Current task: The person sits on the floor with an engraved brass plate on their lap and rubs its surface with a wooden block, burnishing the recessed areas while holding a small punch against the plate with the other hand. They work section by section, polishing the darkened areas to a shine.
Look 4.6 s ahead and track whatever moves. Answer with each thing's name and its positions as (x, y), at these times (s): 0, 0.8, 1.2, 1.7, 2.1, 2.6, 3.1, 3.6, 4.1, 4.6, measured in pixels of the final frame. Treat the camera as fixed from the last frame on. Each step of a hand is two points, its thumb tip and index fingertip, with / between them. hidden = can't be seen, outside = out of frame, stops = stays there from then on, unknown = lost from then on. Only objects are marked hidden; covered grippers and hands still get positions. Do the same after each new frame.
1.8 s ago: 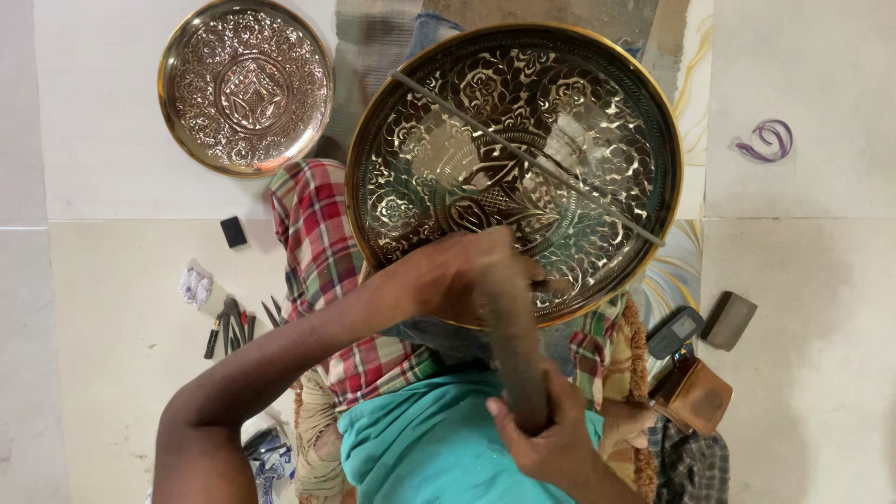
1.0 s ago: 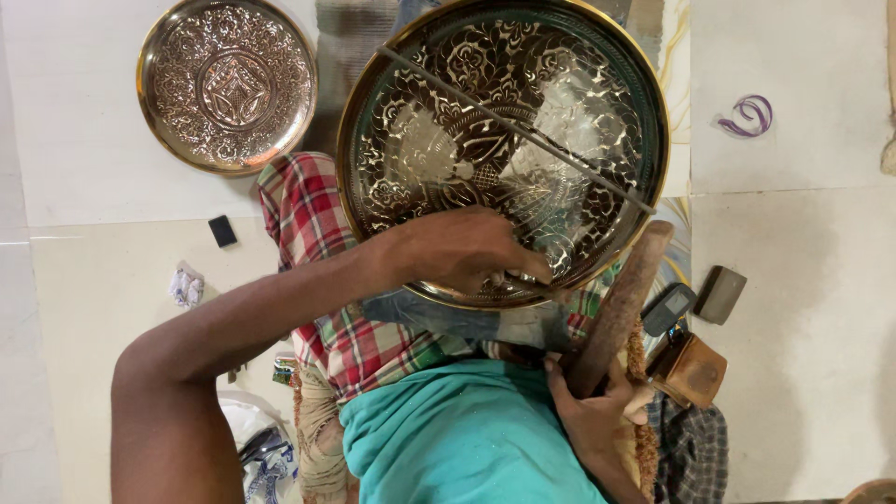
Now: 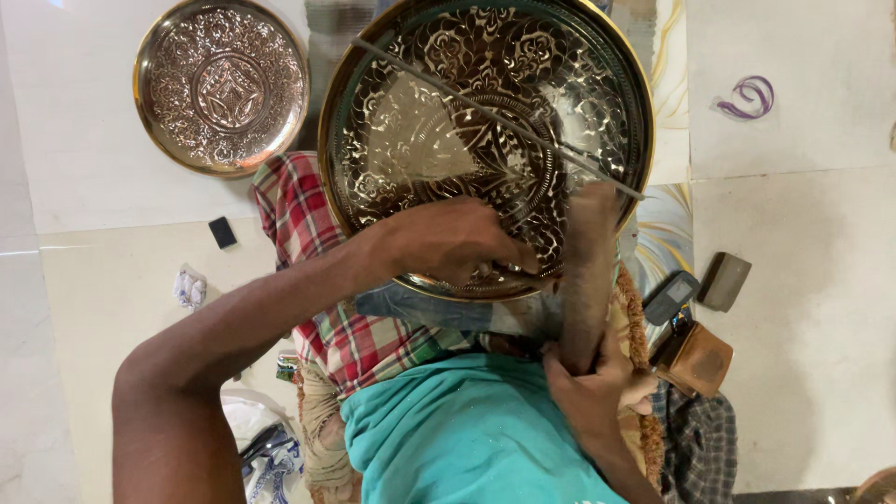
long wooden block: (587, 277) (672, 339) (636, 319) (611, 324) (567, 288) (602, 301) (664, 315) (612, 282) (598, 275) (575, 259)
right hand: (548, 347)/(577, 328) (550, 349)/(574, 331) (547, 339)/(568, 327) (544, 339)/(572, 310) (545, 341)/(569, 315) (546, 349)/(570, 327) (551, 337)/(584, 323) (550, 342)/(570, 310) (567, 337)/(588, 326) (570, 328)/(596, 299)

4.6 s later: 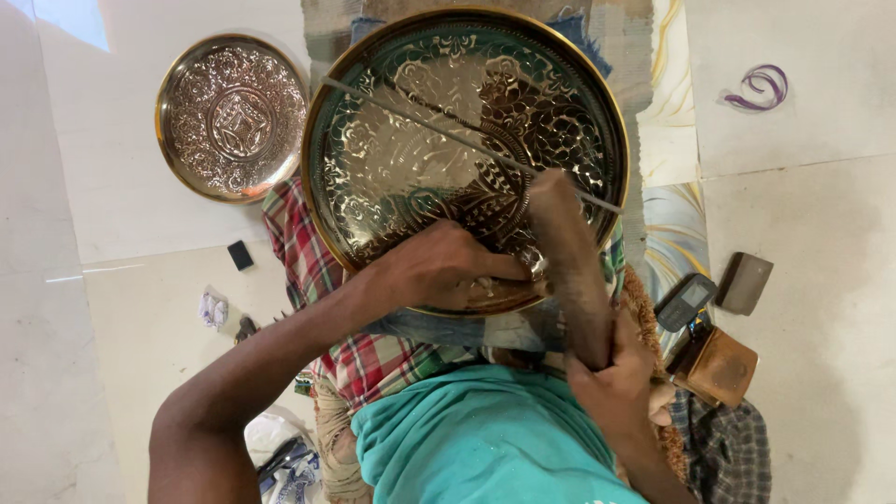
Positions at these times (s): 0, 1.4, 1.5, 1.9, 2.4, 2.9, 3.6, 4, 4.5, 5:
long wooden block: (573, 269) (589, 280) (636, 285) (533, 229) (481, 162) (456, 200) (465, 211) (474, 217) (485, 177) (485, 219)
small metal punch: (515, 284) (502, 256) (476, 235) (469, 249) (467, 255) (464, 260) (463, 260) (470, 258) (479, 250) (471, 256)
left hand: (481, 286)/(533, 277) (496, 280)/(511, 248) (479, 251)/(493, 218) (455, 252)/(474, 239) (446, 255)/(472, 244) (442, 257)/(469, 252) (444, 257)/(474, 249) (448, 260)/(473, 251) (453, 267)/(466, 264) (444, 273)/(469, 250)
right hand: (570, 339)/(595, 309) (563, 343)/(584, 318) (561, 345)/(580, 317) (561, 323)/(590, 285) (585, 286)/(596, 238) (581, 291)/(577, 227) (579, 293)/(576, 221) (578, 294)/(580, 229) (572, 287)/(586, 240) (579, 300)/(591, 253)

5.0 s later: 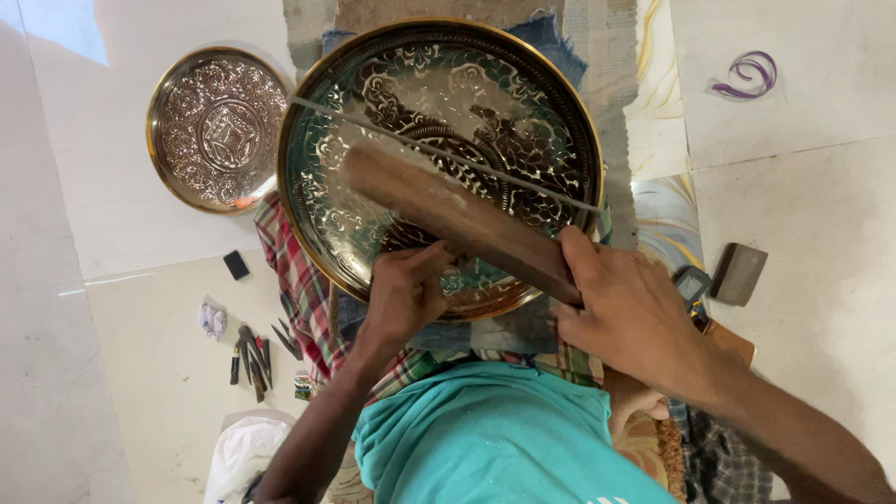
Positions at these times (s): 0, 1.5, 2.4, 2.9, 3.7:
long wooden block: (465, 224) (539, 243) (568, 214) (524, 232) (542, 247)
small metal punch: (456, 260) (477, 258) (485, 262) (486, 265) (496, 269)
left hand: (430, 278)/(454, 254) (468, 300)/(481, 256) (473, 287)/(491, 252) (472, 293)/(491, 259) (475, 295)/(493, 260)
right hand: (561, 301)/(571, 254) (544, 334)/(562, 303) (562, 316)/(578, 288) (554, 318)/(573, 284) (551, 325)/(567, 296)

